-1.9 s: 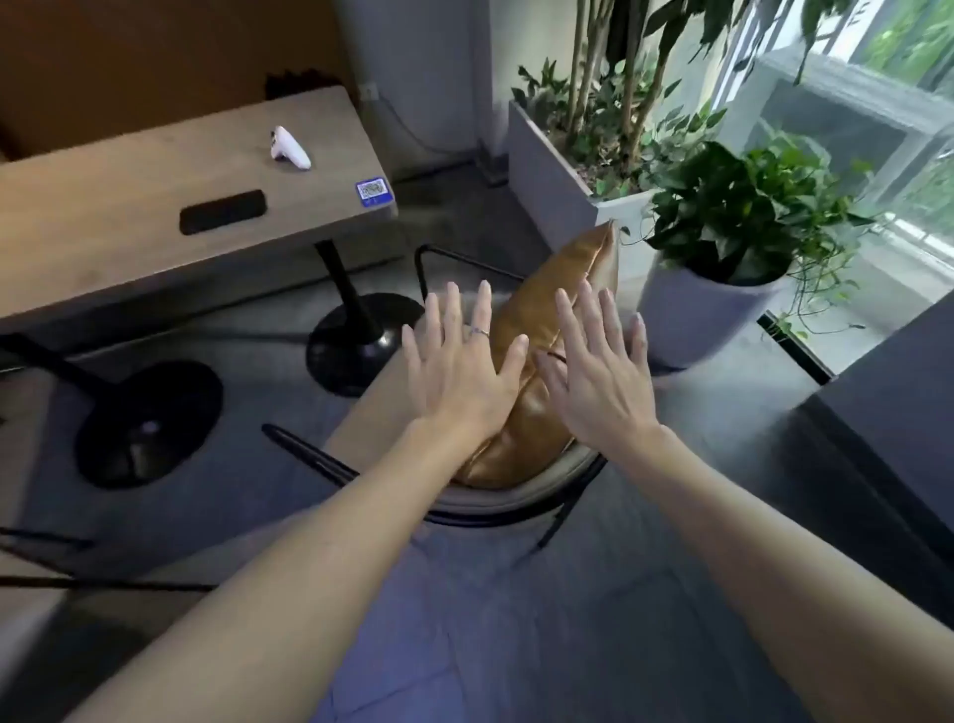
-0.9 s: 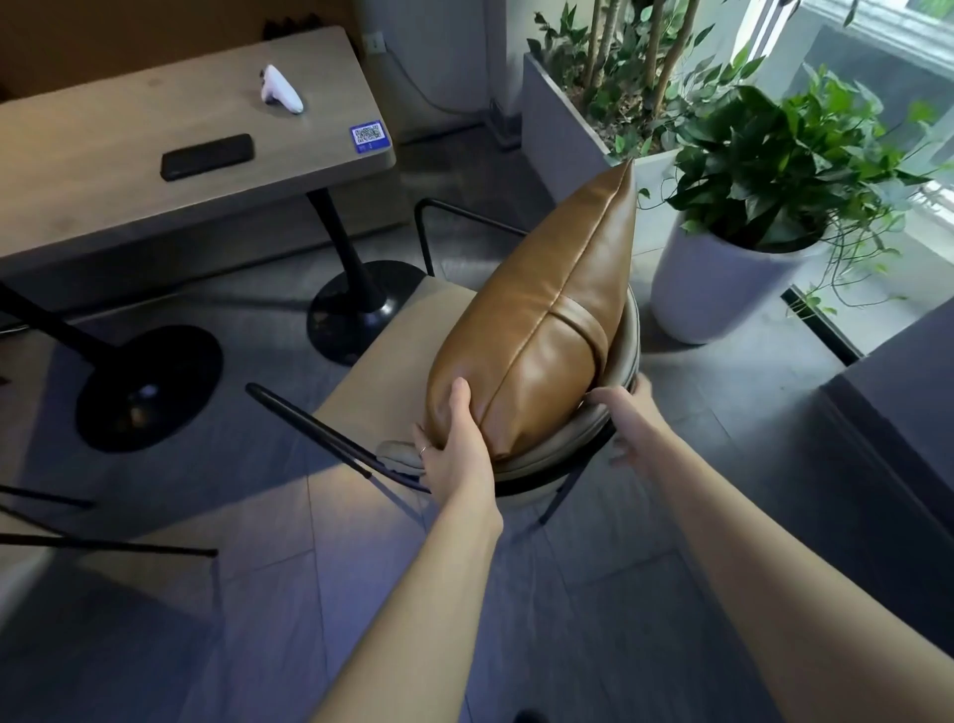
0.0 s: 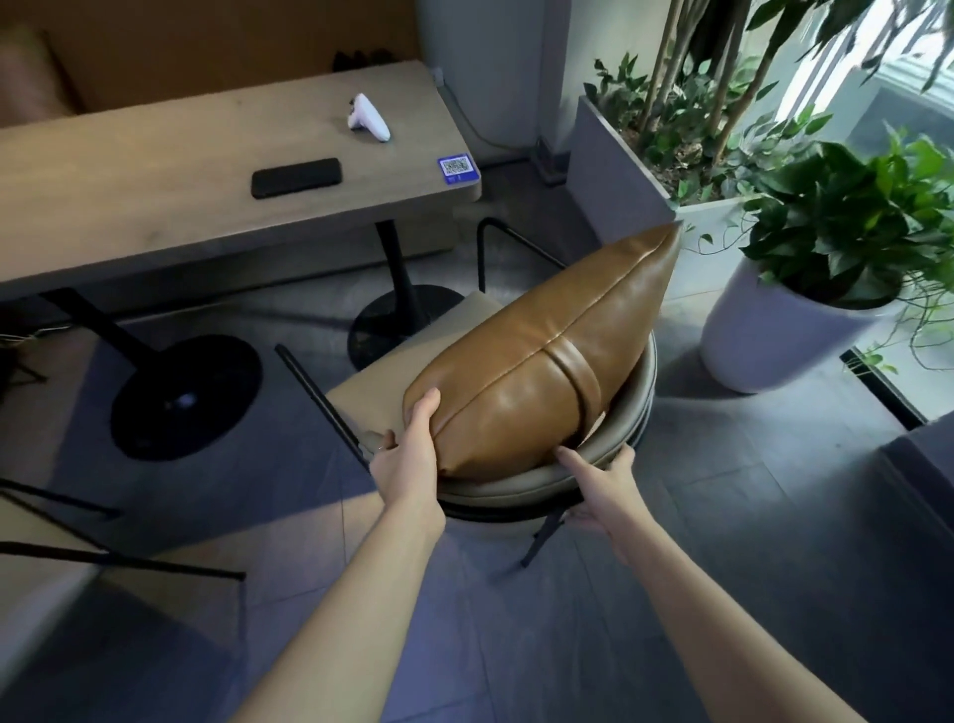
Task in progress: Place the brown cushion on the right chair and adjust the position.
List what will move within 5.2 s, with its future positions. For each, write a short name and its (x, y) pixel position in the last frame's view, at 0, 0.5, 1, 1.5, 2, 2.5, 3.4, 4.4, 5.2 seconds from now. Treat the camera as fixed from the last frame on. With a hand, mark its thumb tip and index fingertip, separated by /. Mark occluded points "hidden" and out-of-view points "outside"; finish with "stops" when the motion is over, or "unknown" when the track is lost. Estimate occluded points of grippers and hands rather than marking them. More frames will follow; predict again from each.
dark brown leather cushion: (537, 362) (442, 353) (428, 344) (407, 342) (333, 356) (311, 359) (297, 361) stops
beige chair with black metal frame: (477, 410) (386, 379) (353, 356) (377, 376) (399, 373) (407, 373) (403, 380) (408, 388) (407, 389)
left hand: (439, 382)/(410, 427) (292, 339)/(287, 365) (255, 306)/(251, 330) (344, 281)/(338, 233) (528, 287)/(494, 238) (519, 275)/(502, 253) (512, 281)/(493, 256) (516, 286)/(496, 266) (518, 287)/(488, 248)
right hand: (555, 450)/(600, 443) (387, 419)/(456, 438) (334, 399)/(410, 422) (454, 370)/(499, 381) (487, 344)/(509, 353) (484, 340)/(501, 343) (481, 342)/(498, 345) (479, 347)/(507, 346) (485, 347)/(504, 353)

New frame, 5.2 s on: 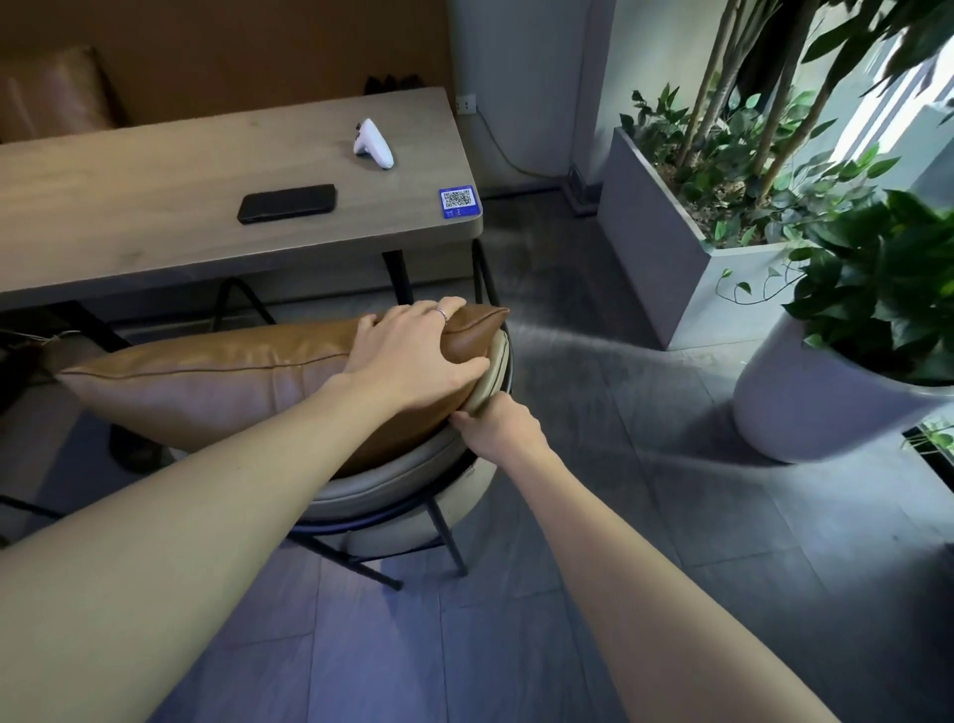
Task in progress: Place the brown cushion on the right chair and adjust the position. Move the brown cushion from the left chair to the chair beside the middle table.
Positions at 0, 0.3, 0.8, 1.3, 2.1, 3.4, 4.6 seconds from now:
dark brown leather cushion: (283, 388) (364, 378) (450, 356) stops
beige chair with black metal frame: (358, 455) (392, 451) (419, 407) stops
beige chair with black metal frame: outside outside outside outside outside (8, 607) (136, 502)
left hand: (488, 351)/(462, 300) (331, 326)/(308, 288) unknown
right hand: (453, 412)/(479, 418) (396, 396)/(420, 390) unknown

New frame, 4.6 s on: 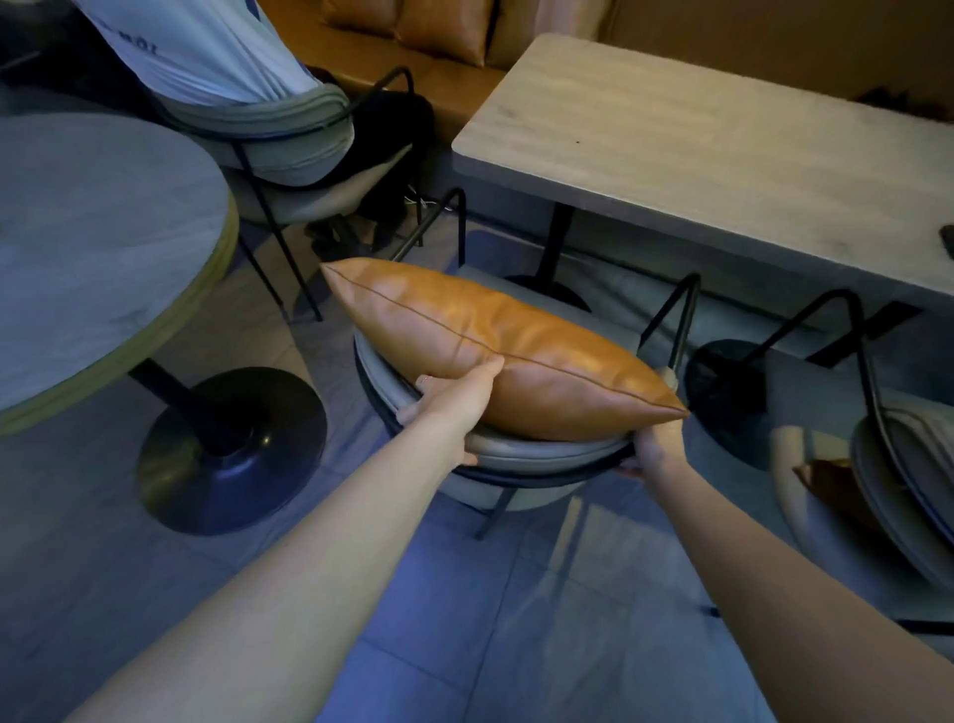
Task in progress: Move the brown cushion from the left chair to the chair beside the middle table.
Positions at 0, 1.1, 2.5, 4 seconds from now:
tan leather cushion: (499, 358) (507, 352) (530, 346) (533, 345)
left hand: (502, 347)/(424, 378) (407, 269)/(373, 289) (424, 290)/(406, 299) (419, 290)/(408, 311)
right hand: (632, 385)/(646, 397) (458, 407)/(571, 457) (384, 394)/(394, 345) (403, 422)/(400, 366)

